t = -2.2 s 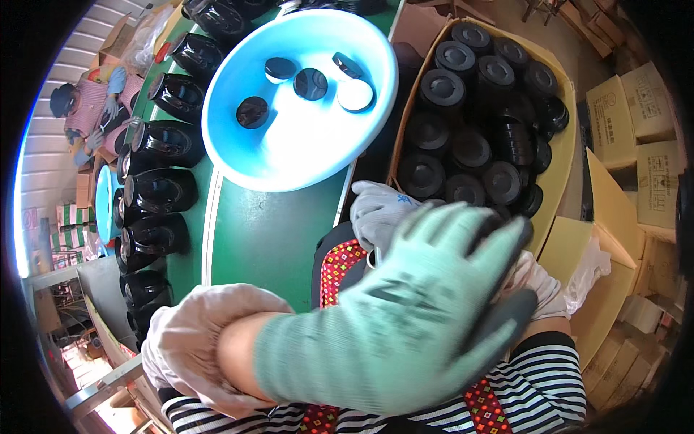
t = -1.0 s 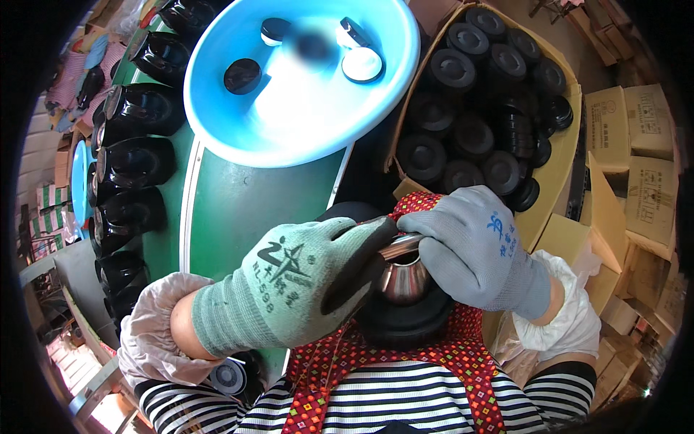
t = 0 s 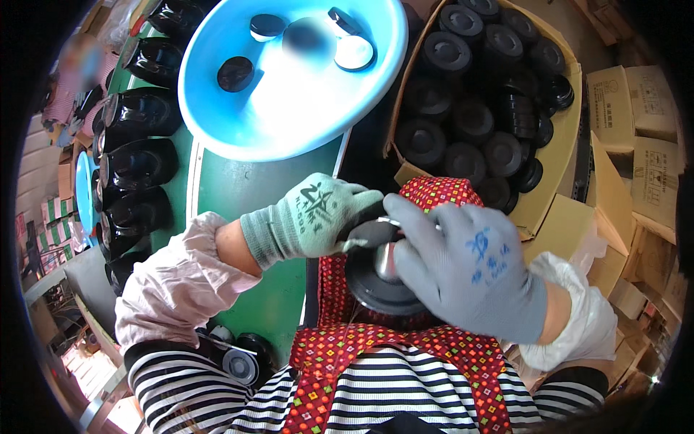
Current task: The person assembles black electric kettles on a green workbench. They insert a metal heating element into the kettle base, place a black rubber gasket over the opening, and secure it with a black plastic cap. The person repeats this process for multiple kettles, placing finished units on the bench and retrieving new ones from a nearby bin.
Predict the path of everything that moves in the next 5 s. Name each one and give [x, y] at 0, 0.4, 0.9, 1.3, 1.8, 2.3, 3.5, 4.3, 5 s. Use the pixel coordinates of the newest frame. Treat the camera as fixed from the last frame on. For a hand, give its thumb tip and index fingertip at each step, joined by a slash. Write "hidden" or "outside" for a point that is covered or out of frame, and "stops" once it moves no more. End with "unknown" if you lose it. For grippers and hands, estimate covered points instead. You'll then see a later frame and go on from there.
glossy black kettle: [388, 284] [388, 284] [388, 284] [388, 284] [388, 284] [406, 286] [245, 226] [250, 222] [272, 252]
metal T-handle wrench: [387, 247] [420, 263] [436, 231] [417, 242] [400, 251] [262, 233] [222, 292] stops
black and white stopper lid: [354, 52] [354, 52] [354, 52] [354, 52] [354, 52] [354, 52] [354, 52] [316, 62] [307, 260]
left hand: [364, 244]/[378, 206] [407, 277]/[414, 229] [408, 290]/[437, 262] [483, 282]/[497, 239] [464, 351]/[499, 312] [284, 232]/[276, 191] [256, 271]/[241, 256] [276, 255]/[247, 226] [292, 277]/[251, 247]
right hand: [420, 261]/[424, 239] [434, 249]/[431, 234] [337, 236]/[332, 255] [368, 277]/[367, 260] [377, 248]/[384, 227] [433, 280]/[405, 219] [322, 102]/[314, 75] [308, 93]/[321, 53] [327, 294]/[282, 238]

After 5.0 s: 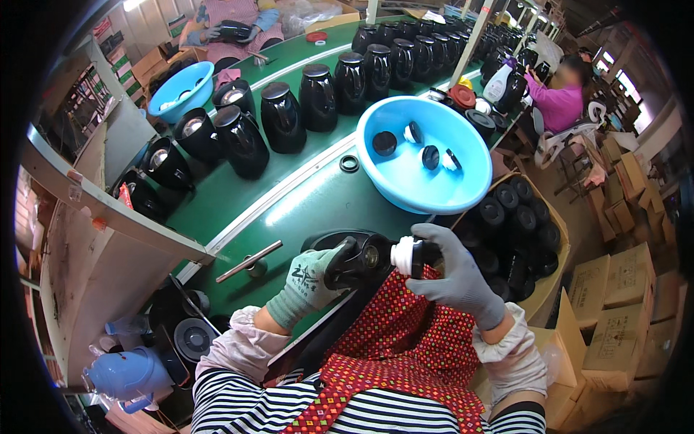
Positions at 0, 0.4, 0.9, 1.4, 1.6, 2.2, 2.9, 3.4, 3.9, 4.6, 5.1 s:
glossy black kettle: [345, 258] [340, 258] [341, 254] [336, 254] [335, 253] [333, 255] [207, 170] [217, 165] stops
black and white stopper lid: [412, 256] [392, 261] [391, 255] [386, 258] [378, 254] [368, 235] [191, 153] [199, 142] stops
glossy black kettle: [168, 165] [168, 165] [168, 165] [168, 165] [168, 165] [168, 165] [168, 165] [168, 165] [161, 156] [250, 123] [420, 287]
left hand: [350, 283]/[351, 238] [367, 289]/[369, 248] [372, 289]/[371, 244] [363, 289]/[367, 244] [362, 281]/[358, 242] [373, 279]/[363, 261] [212, 170]/[215, 178] [166, 174]/[146, 167] [168, 171]/[151, 168] [235, 171]/[224, 150] [344, 277]/[332, 236]
right hand: [412, 284]/[415, 231] [407, 283]/[384, 250] [395, 285]/[401, 233] [395, 279]/[395, 224] [386, 281]/[380, 227] [366, 234]/[375, 213] [364, 265]/[368, 245] [247, 335]/[216, 296] [341, 279]/[333, 255] [372, 258]/[365, 216] [460, 302]/[441, 263]

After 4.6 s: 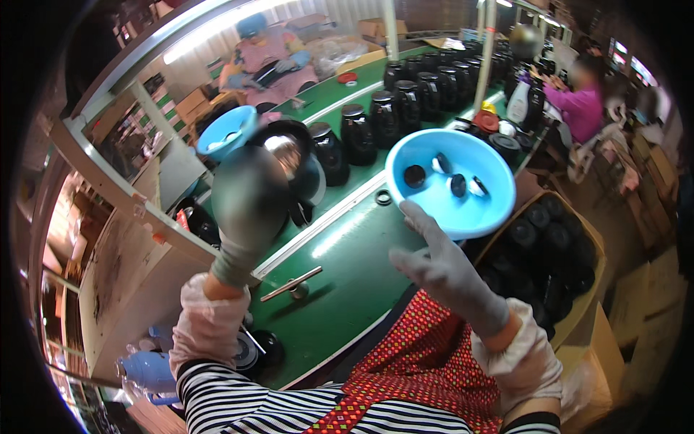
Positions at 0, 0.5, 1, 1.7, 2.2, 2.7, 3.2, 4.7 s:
glossy black kettle: [286, 168] [439, 302] [415, 338] [415, 269] [417, 270] [419, 276] [406, 307] [430, 328]
round black plastic base cap: hidden [503, 255] [503, 255] [503, 255] [501, 257] [502, 238] [465, 287] [521, 329]
left hand: [277, 206]/[267, 189] [372, 295]/[361, 261] [406, 336]/[429, 331] [383, 279]/[396, 270] [391, 279]/[408, 269] [397, 282]/[416, 274] [406, 297]/[431, 290] [384, 315]/[389, 286]
right hand: [389, 274]/[382, 239] [472, 312]/[457, 279] [445, 341]/[417, 287] [483, 268]/[501, 253] [482, 269]/[498, 250] [497, 267]/[505, 246] [449, 341]/[462, 275] [488, 332]/[486, 278]

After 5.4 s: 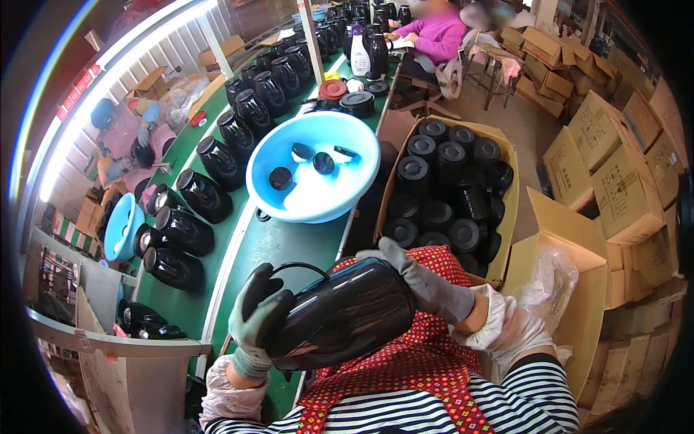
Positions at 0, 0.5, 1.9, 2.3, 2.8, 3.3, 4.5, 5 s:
metal T-handle wrench: [227, 342] [227, 342] [227, 342] [227, 342] [227, 342] [227, 342] [235, 332] [287, 279]
glossy black kettle: [338, 315] [315, 326] [329, 316] [330, 301] [343, 295] [343, 296] [390, 302] [384, 297]
round black plastic base cap: [397, 288] [360, 318] [393, 294] hidden hidden hidden [384, 260] [379, 270]
left hand: [295, 312]/[282, 291] [303, 303]/[328, 282] [306, 322]/[309, 299] [324, 300]/[311, 250] [354, 330]/[343, 293] [346, 329]/[312, 252] [246, 344]/[217, 317] [278, 304]/[272, 283]
right hand: [377, 253]/[357, 256] [370, 360]/[334, 305] [391, 300]/[376, 264] [350, 328]/[322, 285] [366, 323]/[349, 295] [386, 283]/[376, 270] [392, 260]/[396, 251] [384, 255]/[375, 251]

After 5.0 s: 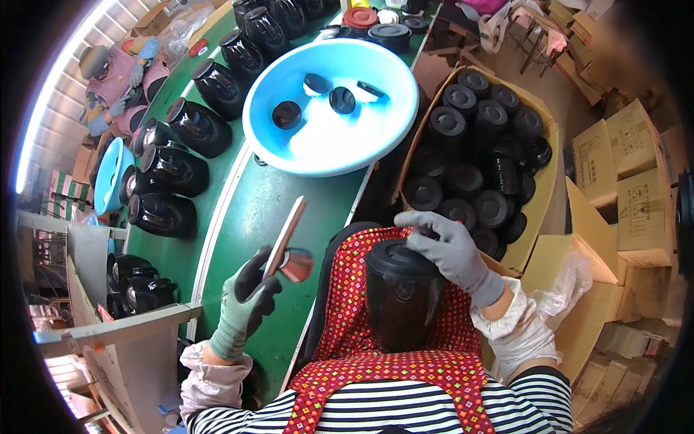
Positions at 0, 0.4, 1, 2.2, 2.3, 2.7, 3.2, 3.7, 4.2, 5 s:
metal T-handle wrench: [287, 247] [403, 203] [418, 197] [410, 217] [412, 214] [424, 207] [421, 215] [419, 222] [415, 223] [410, 224]
glossy black kettle: [403, 293] [407, 268] stops
round black plastic base cap: [403, 258] [408, 244] stops
left hand: [275, 281]/[269, 250] [374, 242]/[382, 199] [468, 279]/[497, 226] [381, 242]/[391, 213] [388, 239]/[397, 206] [403, 271]/[414, 240] [462, 264]/[481, 224] [459, 307]/[479, 283] [425, 217]/[429, 187] [393, 244]/[402, 213]
right hand: [413, 241]/[401, 231] [398, 203]/[391, 183] [398, 230]/[399, 220] [430, 241]/[422, 208] [438, 244]/[424, 213] [424, 207]/[424, 217] [382, 233]/[362, 235] [400, 230]/[393, 218] [418, 261]/[406, 236] [399, 259]/[425, 240]

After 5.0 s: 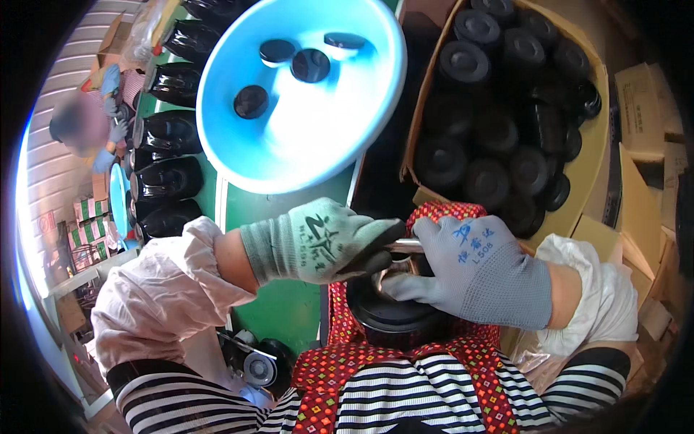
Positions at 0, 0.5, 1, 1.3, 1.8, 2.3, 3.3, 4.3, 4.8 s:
metal T-handle wrench: [399, 255] [399, 264] [405, 262] [403, 254] [402, 247] [423, 308] [410, 275] [415, 269] [358, 204]
left hand: [382, 273]/[397, 226] [368, 281]/[375, 250] [380, 263]/[394, 229] [386, 249]/[400, 216] [368, 235]/[390, 207] [410, 349]/[439, 297] [332, 365]/[345, 346] [376, 291]/[403, 242] [323, 239]/[325, 186]
right hand: [387, 295]/[432, 249] [391, 301]/[434, 260] [396, 285]/[445, 256] [390, 279]/[443, 244] [408, 234]/[443, 227] [394, 244]/[401, 231] [412, 267]/[422, 254] [393, 302]/[443, 267] [421, 285]/[441, 201]

